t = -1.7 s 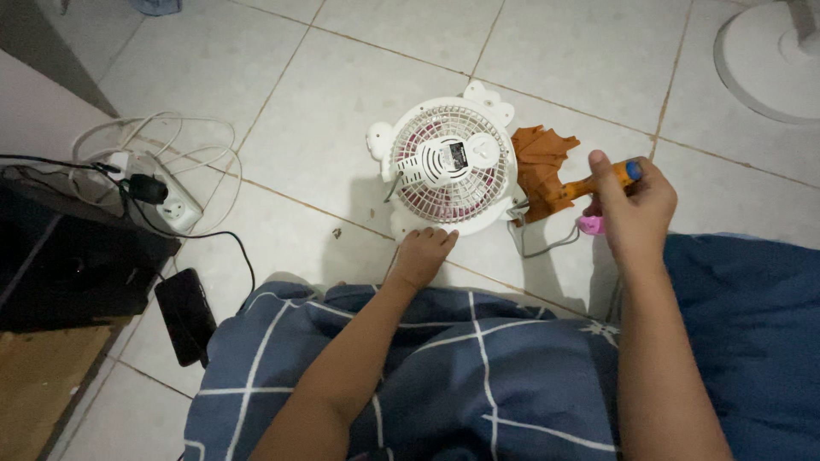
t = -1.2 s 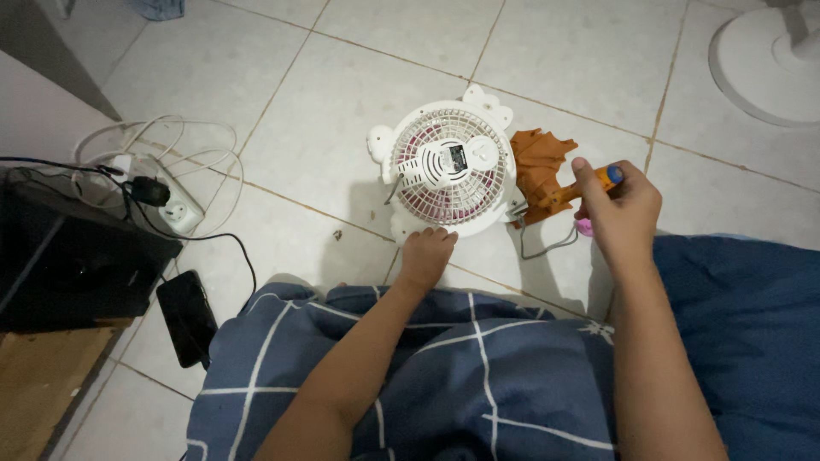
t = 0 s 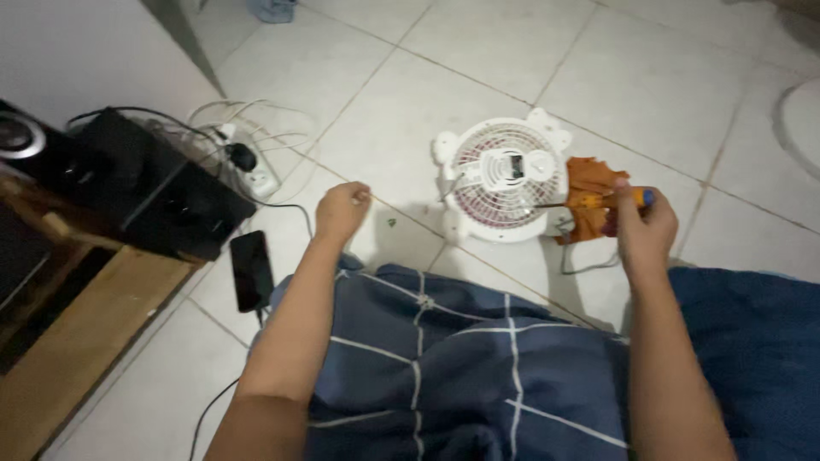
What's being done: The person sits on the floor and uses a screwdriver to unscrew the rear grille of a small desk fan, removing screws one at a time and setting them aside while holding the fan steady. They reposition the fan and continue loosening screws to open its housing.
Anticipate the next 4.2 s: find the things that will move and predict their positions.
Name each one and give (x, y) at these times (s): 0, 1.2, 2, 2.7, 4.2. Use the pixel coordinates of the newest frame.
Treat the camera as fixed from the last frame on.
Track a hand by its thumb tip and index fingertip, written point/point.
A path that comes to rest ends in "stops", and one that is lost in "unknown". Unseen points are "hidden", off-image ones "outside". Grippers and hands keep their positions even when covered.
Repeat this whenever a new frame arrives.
orange screwdriver with blue cap: (600, 201) (565, 212) (562, 211) (551, 268) (537, 246)
left hand: (368, 202)/(366, 194) (393, 219)/(393, 223) (393, 216)/(388, 215) (447, 186)/(449, 187) (481, 238)/(483, 236)
right hand: (621, 182)/(618, 199) (589, 196)/(582, 210) (588, 195)/(578, 213) (554, 213)/(552, 221) (518, 257)/(530, 256)

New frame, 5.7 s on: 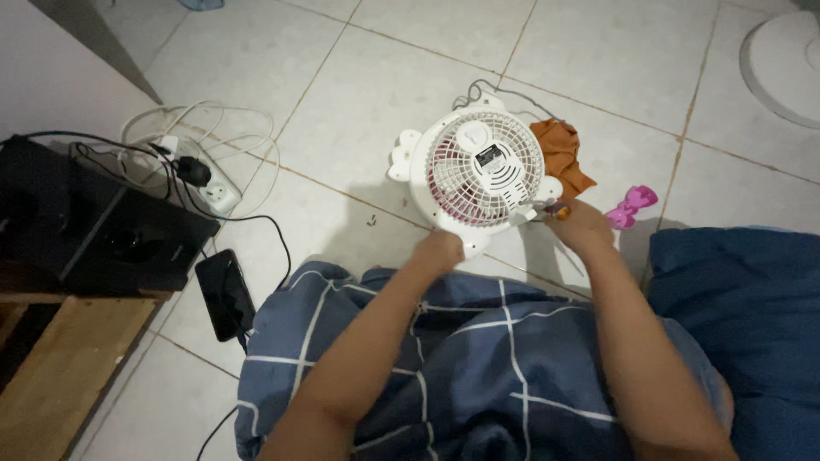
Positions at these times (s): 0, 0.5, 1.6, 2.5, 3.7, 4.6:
small white desk fan: (480, 170) (480, 170) (475, 176) (478, 173) (478, 167) (478, 151)
orange screwdriver with blue cap: (561, 213) (538, 218) (557, 197) (542, 214) (550, 200) (503, 236)
small metal screw: hidden (397, 207) (400, 205) (421, 217) (446, 237) hidden
left hand: (461, 255)/(456, 254) (417, 198)/(416, 199) (414, 205)/(408, 207) (435, 225)/(431, 227) (460, 243)/(459, 244) (477, 225)/(478, 230)
right hand: (543, 220)/(554, 210) (518, 226)/(537, 224) (549, 201)/(548, 180) (514, 215)/(530, 219) (524, 194)/(543, 185) (494, 250)/(496, 224)

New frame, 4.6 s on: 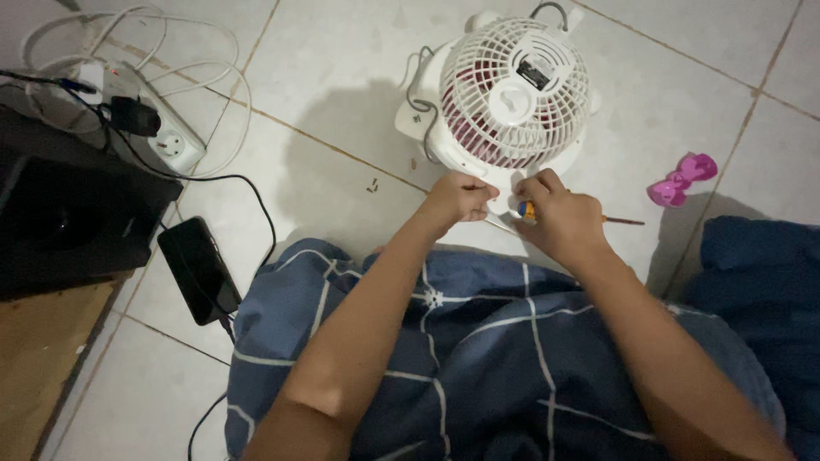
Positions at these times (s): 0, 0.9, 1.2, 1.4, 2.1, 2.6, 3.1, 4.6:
small white desk fan: (510, 100) (536, 59) (553, 32) (560, 26) (517, 85) (512, 99) (520, 106) (521, 106)
orange screwdriver with blue cap: (530, 211) (589, 179) (630, 150) (644, 142) (556, 198) (570, 201) (564, 206) (600, 178)
left hand: (496, 191)/(496, 195) (501, 137)/(513, 137) (481, 126)/(493, 126) (480, 128)/(491, 129) (433, 118)/(438, 117) (424, 131)/(426, 135) (453, 141)/(451, 142) (453, 203)/(444, 199)
right hand: (518, 227)/(524, 196) (569, 161)/(578, 137) (605, 122)/(619, 101) (616, 114)/(631, 93) (540, 205)/(547, 184) (565, 196)/(570, 188) (561, 210)/(561, 195) (557, 190)/(596, 158)

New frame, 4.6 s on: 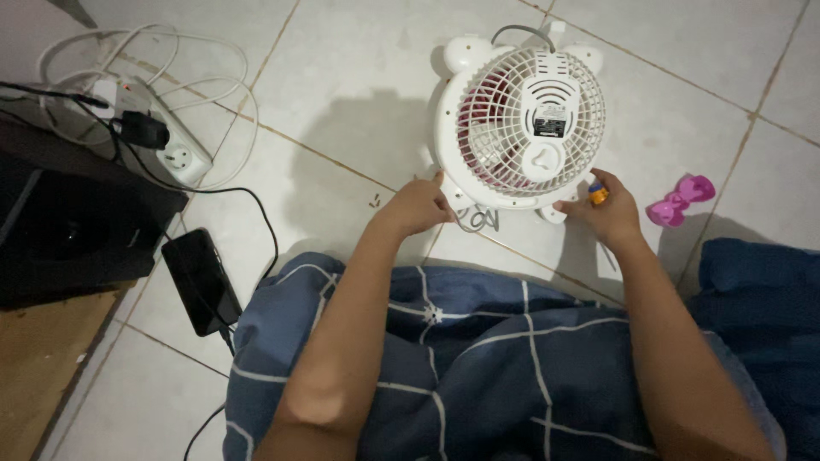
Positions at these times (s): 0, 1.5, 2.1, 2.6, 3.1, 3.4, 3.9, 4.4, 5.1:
small white desk fan: (521, 125) (518, 126) (508, 117) (508, 117) (509, 115) (510, 118) (508, 126) (511, 127) (519, 128)
orange screwdriver with blue cap: (598, 196) (610, 180) (541, 194) (545, 193) (535, 190) (547, 179) (569, 182) (568, 184) (585, 179)
left hand: (453, 219)/(445, 214) (462, 242)/(444, 203) (460, 255)/(454, 246) (423, 218)/(421, 217) (435, 211)/(432, 212) (432, 200)/(428, 201) (400, 146)/(394, 145) (412, 151)/(415, 158) (432, 163)/(434, 167)
right hand: (557, 207)/(595, 177) (573, 194)/(611, 151) (505, 186)/(520, 155) (513, 192)/(526, 162) (499, 201)/(527, 157) (523, 201)/(550, 151) (558, 193)/(565, 152) (560, 195)/(558, 157) (576, 190)/(578, 152)

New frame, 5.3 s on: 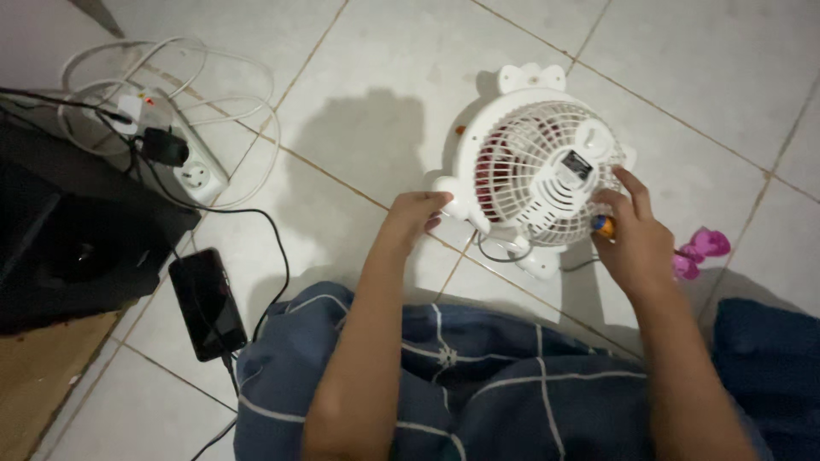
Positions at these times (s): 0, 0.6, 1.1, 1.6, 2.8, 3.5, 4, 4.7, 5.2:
orange screwdriver with blue cap: (603, 227) (725, 235) (660, 289) (653, 256) (655, 261) (631, 275) (552, 173) outside (696, 265)
left hand: (447, 198)/(448, 201) (450, 174)/(453, 171) (501, 243)/(508, 242) (530, 233)/(538, 224) (532, 238)/(535, 227) (543, 252)/(546, 250) (467, 235)/(472, 249) (628, 263)/(634, 283) (581, 240)/(584, 252)
right hand: (595, 234)/(599, 200) (743, 219)/(734, 200) (764, 286)/(713, 270) (741, 262)/(687, 249) (734, 268)/(694, 248) (694, 287)/(658, 254) outside outside (750, 276)/(733, 271)

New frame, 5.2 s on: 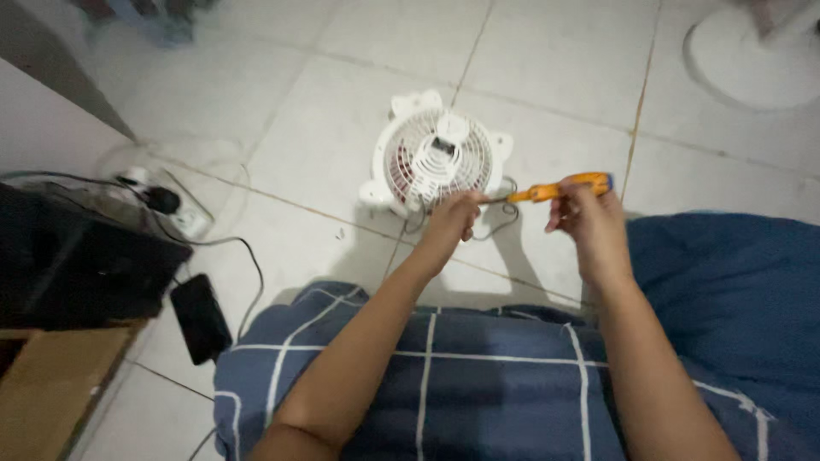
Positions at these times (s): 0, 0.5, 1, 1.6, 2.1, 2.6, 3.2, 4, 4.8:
orange screwdriver with blue cap: (548, 192) (536, 194) (546, 196) (493, 227) (501, 220) (501, 219) (513, 209) (558, 186) (542, 191)
left hand: (473, 201)/(480, 210) (448, 207)/(463, 195) (445, 202)/(444, 179) (462, 213)/(469, 186) (471, 226)/(480, 201) (474, 219)/(475, 201) (464, 213)/(473, 216) (453, 198)/(462, 200) (453, 197)/(462, 199)
right hand: (572, 183)/(566, 186) (559, 181)/(552, 186) (575, 169)/(566, 178) (463, 230)/(480, 218) (468, 235)/(485, 219) (468, 234)/(484, 221) (479, 220)/(499, 206) (605, 164)/(569, 179) (586, 172)/(556, 184)

